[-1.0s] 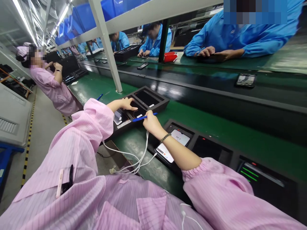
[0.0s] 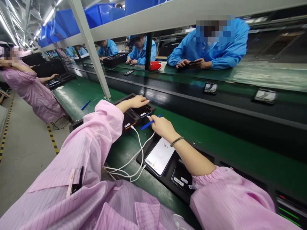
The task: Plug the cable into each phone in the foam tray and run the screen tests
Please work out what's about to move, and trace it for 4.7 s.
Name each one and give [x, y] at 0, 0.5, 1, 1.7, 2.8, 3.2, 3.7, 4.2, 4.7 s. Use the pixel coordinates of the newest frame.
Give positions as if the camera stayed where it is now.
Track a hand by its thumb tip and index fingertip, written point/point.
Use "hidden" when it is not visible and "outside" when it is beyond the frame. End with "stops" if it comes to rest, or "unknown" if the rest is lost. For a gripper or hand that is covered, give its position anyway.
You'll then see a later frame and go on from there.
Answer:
blue pen: [150, 123] [148, 122] [145, 119] [139, 116] [132, 122] [137, 118] [156, 112] [150, 106] [147, 109]
white charging cable: [145, 144] [140, 144] [134, 147] stops
left hand: [148, 103]/[144, 104] [137, 111]/[135, 100] [111, 109]/[117, 98] [74, 138]/[74, 126] [69, 159]/[73, 140] [74, 158]/[77, 143] [78, 158]/[73, 142] unknown
right hand: [150, 118]/[150, 122] [148, 117]/[149, 120] [137, 114]/[136, 115] [125, 107]/[126, 110] [123, 117]/[124, 119] [129, 113]/[129, 113] [148, 106]/[148, 107] [141, 101]/[143, 103] [140, 105]/[143, 106]

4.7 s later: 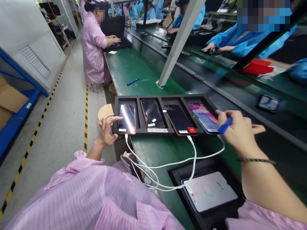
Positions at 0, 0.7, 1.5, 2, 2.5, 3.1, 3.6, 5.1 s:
blue pen: [225, 125] [237, 126] outside outside [213, 220] outside outside outside
left hand: [118, 136]/[118, 118] [119, 136]/[119, 117] [115, 143]/[114, 121] [188, 209]/[189, 204] [176, 187]/[171, 180] [176, 188]/[172, 184] [174, 185]/[169, 184] outside/[169, 224]
right hand: [220, 116]/[219, 118] [228, 109]/[219, 116] outside/[266, 118] [231, 222]/[216, 209] [212, 206]/[205, 198] outside/[206, 212] outside/[210, 214] [198, 208]/[207, 207]

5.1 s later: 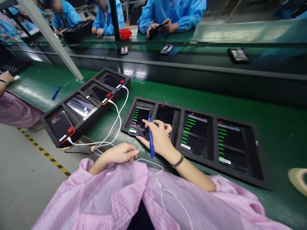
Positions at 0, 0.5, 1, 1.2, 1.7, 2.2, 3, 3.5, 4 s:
blue pen: [151, 137] [151, 145] [153, 143] [167, 168] [231, 182] [235, 192] [238, 191] [220, 171] [218, 170]
white audio jack cable: [146, 160] [146, 160] [146, 160] [157, 159] [185, 160] [200, 170] [199, 169] [191, 165] [189, 165]
left hand: [140, 150]/[134, 159] [125, 123]/[128, 131] [135, 132]/[137, 135] [156, 161]/[156, 158] [147, 116]/[140, 97] [146, 117]/[142, 99] [147, 118]/[143, 100] [136, 122]/[134, 110] [148, 119]/[139, 97]
right hand: [141, 134]/[143, 129] [138, 136]/[141, 130] [139, 139]/[142, 131] [138, 159]/[138, 153] [198, 149]/[194, 150] [202, 158]/[197, 164] [203, 157]/[198, 162] [197, 155]/[194, 160] [197, 155]/[193, 159]

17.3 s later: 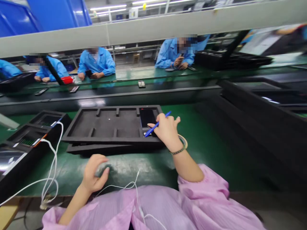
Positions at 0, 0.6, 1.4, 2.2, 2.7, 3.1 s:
blue pen: [156, 125] [152, 123] [153, 109] [161, 117] [169, 118] [173, 131]
white audio jack cable: [130, 184] [134, 188] [126, 196] [138, 182] [154, 154] [155, 154]
blue-edged smartphone: [148, 119] [146, 117] [146, 119] [156, 126] [155, 130] [155, 130]
left hand: [105, 163]/[103, 158] [141, 170]/[140, 168] [133, 157]/[130, 150] [154, 151]/[150, 161] [158, 152]/[158, 165] [157, 151]/[159, 161]
right hand: [149, 123]/[155, 121] [149, 123]/[153, 119] [146, 111]/[156, 107] [155, 112]/[163, 113] [156, 111]/[156, 119] [154, 124]/[153, 131]

